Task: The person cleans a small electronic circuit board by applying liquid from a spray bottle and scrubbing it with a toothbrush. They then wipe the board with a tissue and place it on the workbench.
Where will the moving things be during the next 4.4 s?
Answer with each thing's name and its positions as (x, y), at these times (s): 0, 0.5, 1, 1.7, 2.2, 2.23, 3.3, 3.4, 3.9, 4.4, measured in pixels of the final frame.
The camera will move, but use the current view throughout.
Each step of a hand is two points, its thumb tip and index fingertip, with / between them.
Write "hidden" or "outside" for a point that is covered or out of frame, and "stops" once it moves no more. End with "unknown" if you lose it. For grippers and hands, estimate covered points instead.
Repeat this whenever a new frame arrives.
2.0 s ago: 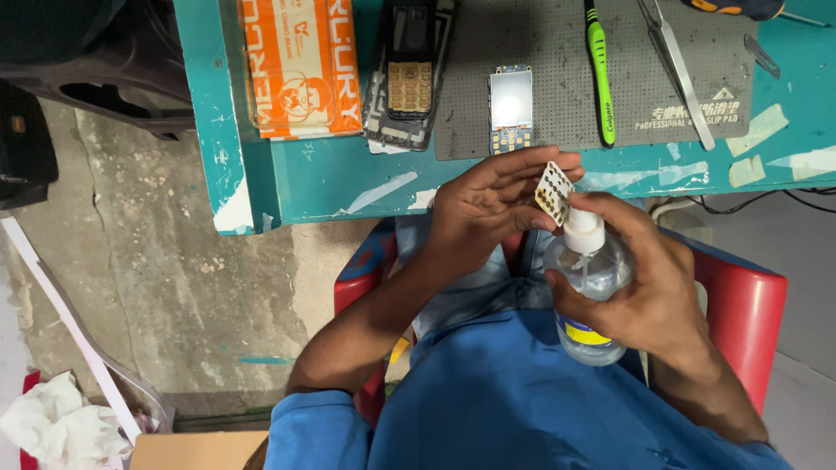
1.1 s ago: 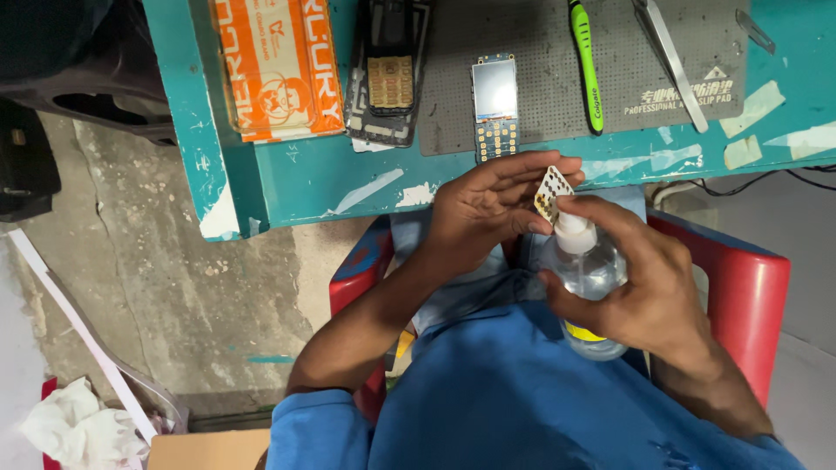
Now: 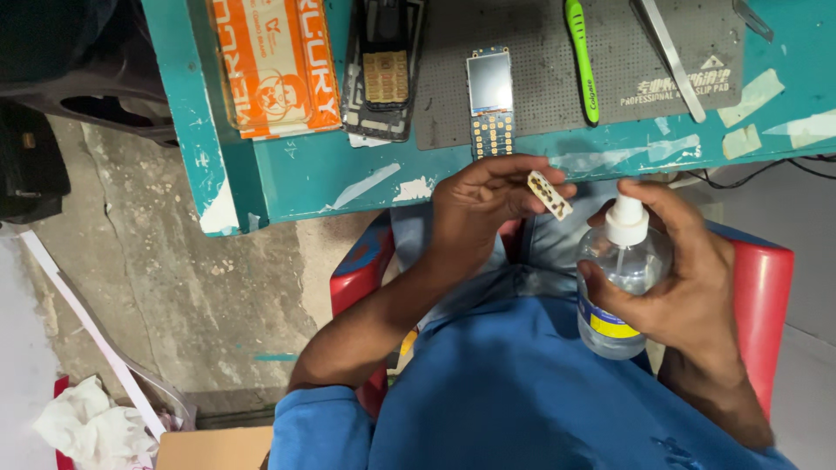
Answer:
small white and gold circuit board: (550, 196) (559, 182) (556, 188) (556, 184) (555, 186) (554, 186) (564, 183) (569, 178) (566, 149) (562, 147)
clear spray bottle with yellow label: (619, 279) (610, 267) (600, 254) (603, 250) (606, 251) (606, 251) outside stops
green and black toothbrush: (580, 42) (580, 42) (580, 42) (580, 42) (580, 42) (580, 42) (580, 42) (580, 42) (698, 118) (662, 176)
left hand: (537, 200)/(543, 163) (537, 183)/(543, 169) (540, 184)/(543, 175) (540, 180)/(540, 177) (539, 177)/(543, 183) (538, 176)/(542, 183) (550, 176)/(551, 176) (554, 171)/(555, 170) (554, 138)/(553, 137) (552, 135)/(549, 135)
right hand: (578, 269)/(625, 184) (573, 253)/(608, 174) (561, 231)/(596, 165) (563, 224)/(601, 164) (566, 226)/(602, 161) (566, 226)/(601, 162) (662, 59)/(695, 38) (580, 37)/(614, 14) (678, 126)/(713, 64) (626, 174)/(632, 159)

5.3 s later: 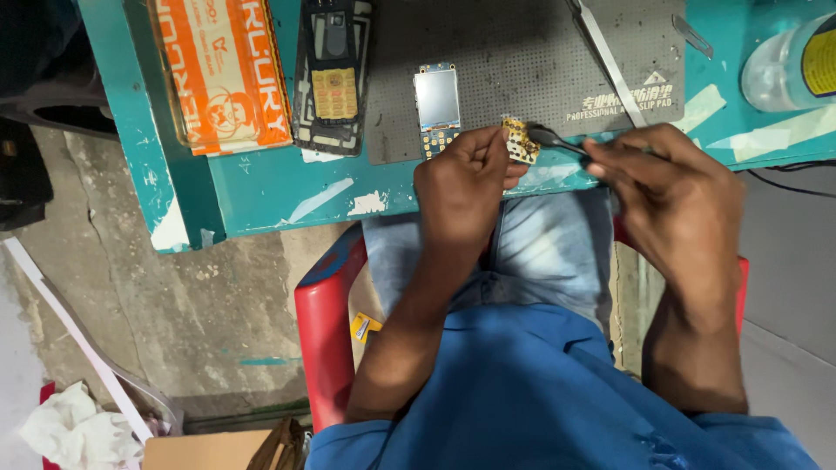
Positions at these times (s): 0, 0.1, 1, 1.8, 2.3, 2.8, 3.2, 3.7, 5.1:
small white and gold circuit board: (520, 141) (521, 137) (527, 143) (520, 149) (531, 120) (536, 119) stops
green and black toothbrush: (617, 163) (618, 165) (610, 159) (611, 149) (687, 193) (641, 165) (616, 148) (616, 145) (607, 154)
left hand: (506, 132)/(507, 127) (507, 133)/(508, 128) (515, 132)/(517, 128) (506, 137)/(506, 134) (520, 161)/(535, 132) (539, 149)/(520, 100) (529, 142)/(498, 92) (525, 137)/(466, 84) (530, 137)/(463, 83)
right hand: (586, 156)/(587, 137) (591, 160)/(589, 139) (603, 160)/(587, 137) (609, 163)/(602, 139) (670, 194)/(682, 175) (625, 167)/(625, 136) (600, 154)/(590, 129) (600, 147)/(590, 126) (590, 145)/(572, 118)

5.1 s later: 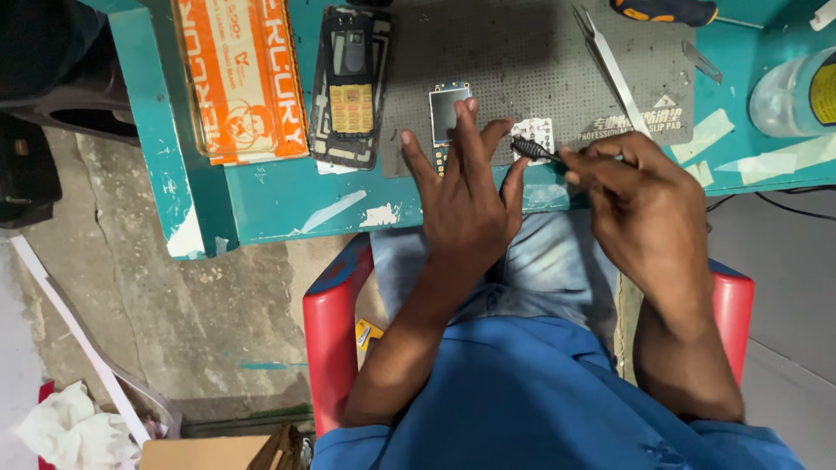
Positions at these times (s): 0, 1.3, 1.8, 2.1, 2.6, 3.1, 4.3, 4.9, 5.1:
small white and gold circuit board: (533, 141) (543, 146) (549, 160) (546, 159) stops
green and black toothbrush: (601, 175) (614, 139) (635, 174) (623, 162) (617, 174) (625, 164) (634, 156) (625, 161) (618, 164)
left hand: (525, 158)/(458, 109) (499, 184)/(472, 118) (503, 174)/(477, 122) (515, 171)/(481, 122) (527, 164)/(472, 108) (528, 164)/(461, 107) (527, 166)/(460, 104) stops
right hand: (583, 167)/(565, 141) (594, 141)/(576, 111) (615, 171)/(606, 145) (601, 167)/(591, 143) (597, 174)/(584, 148) (604, 174)/(585, 147) (606, 168)/(592, 144) (602, 169)/(587, 144) (603, 168)/(585, 144)

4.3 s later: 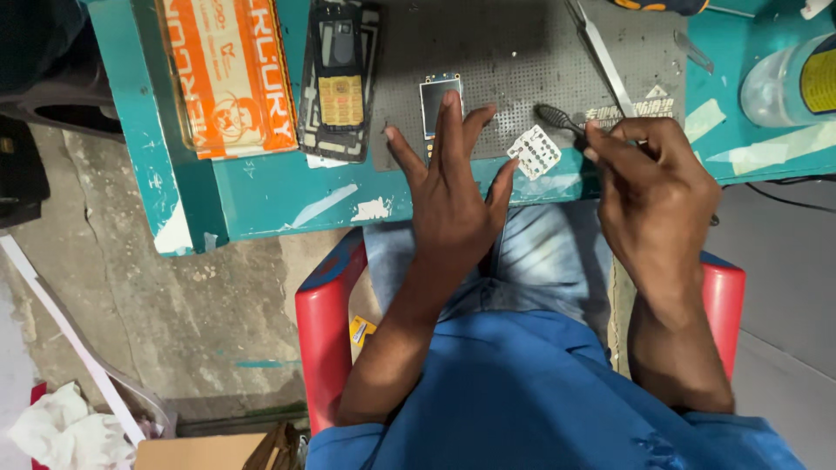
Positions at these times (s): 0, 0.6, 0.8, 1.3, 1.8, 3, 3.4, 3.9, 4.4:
small white and gold circuit board: (534, 151) (533, 152) (534, 154) (538, 150) (527, 149) (532, 149) (535, 150) (517, 136) (516, 138)
green and black toothbrush: (620, 157) (611, 162) (605, 165) (596, 175) (581, 162) (604, 176) (616, 199) (634, 176) (611, 185)
left hand: (516, 166)/(448, 104) (516, 163)/(444, 102) (517, 161)/(445, 101) (519, 161)/(450, 103) (533, 163)/(455, 103) (533, 169)/(460, 106) (539, 179)/(467, 107) (536, 180)/(473, 110) (543, 182)/(481, 113)
right hand: (594, 168)/(579, 145) (590, 169)/(575, 144) (590, 169)/(572, 144) (578, 164)/(560, 149) (563, 156)/(546, 142) (585, 171)/(571, 157) (591, 185)/(581, 167) (617, 173)/(609, 156) (591, 178)/(588, 154)

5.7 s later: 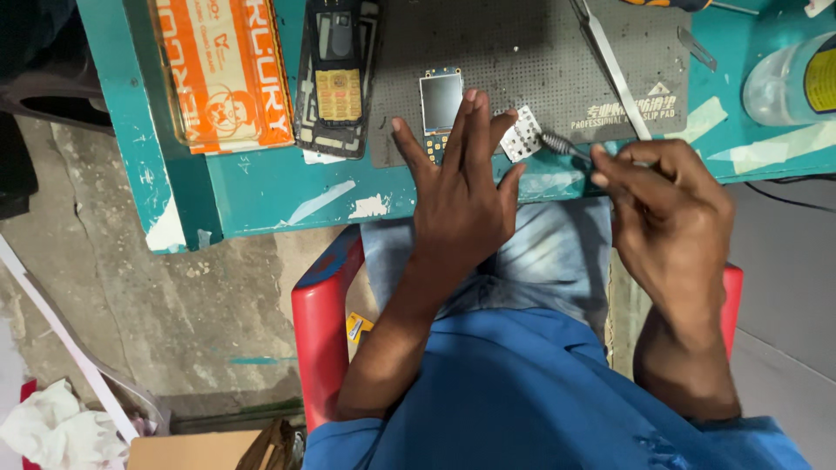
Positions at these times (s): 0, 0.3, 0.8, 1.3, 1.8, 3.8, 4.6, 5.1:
small white and gold circuit board: (521, 134) (523, 135) (528, 116) (532, 97) (518, 103) (509, 121) (513, 109) (502, 109)
green and black toothbrush: (622, 181) (651, 193) (688, 185) (669, 188) (644, 155) (591, 197) (573, 168) (531, 171)
left hand: (526, 164)/(481, 107) (525, 160)/(495, 110) (526, 91)/(522, 72) (526, 86)/(533, 70) (512, 123)/(513, 88) (491, 131)/(491, 107) (506, 132)/(501, 95) (504, 131)/(500, 93)
right hand: (605, 176)/(599, 157) (638, 193)/(632, 166) (673, 173)/(679, 156) (653, 178)/(658, 157) (644, 133)/(649, 100) (577, 147)/(580, 125) (565, 127)/(570, 89) (516, 130)/(518, 119)

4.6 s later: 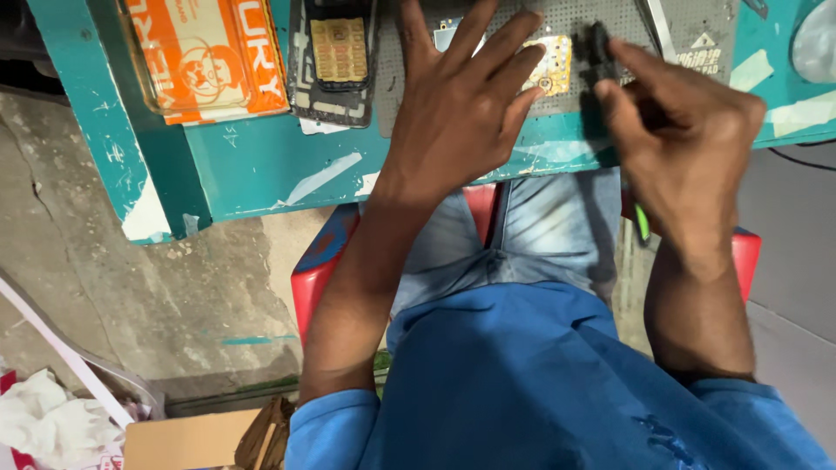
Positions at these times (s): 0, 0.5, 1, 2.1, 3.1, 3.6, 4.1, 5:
green and black toothbrush: (622, 131) (573, 135) (573, 130) (586, 139) (678, 110) (667, 105) (670, 75) (661, 78)
left hand: (540, 92)/(536, 49) (538, 91)/(535, 47) (537, 89)/(534, 49) (536, 92)/(532, 56) (536, 89)/(538, 57) (525, 85)/(534, 58) stops
right hand: (613, 84)/(625, 37) (558, 88)/(561, 75) (560, 61)/(563, 56) (571, 79)/(574, 68) (627, 88)/(619, 69) (621, 114)/(584, 83) (618, 108)/(579, 76) (628, 126)/(581, 95)

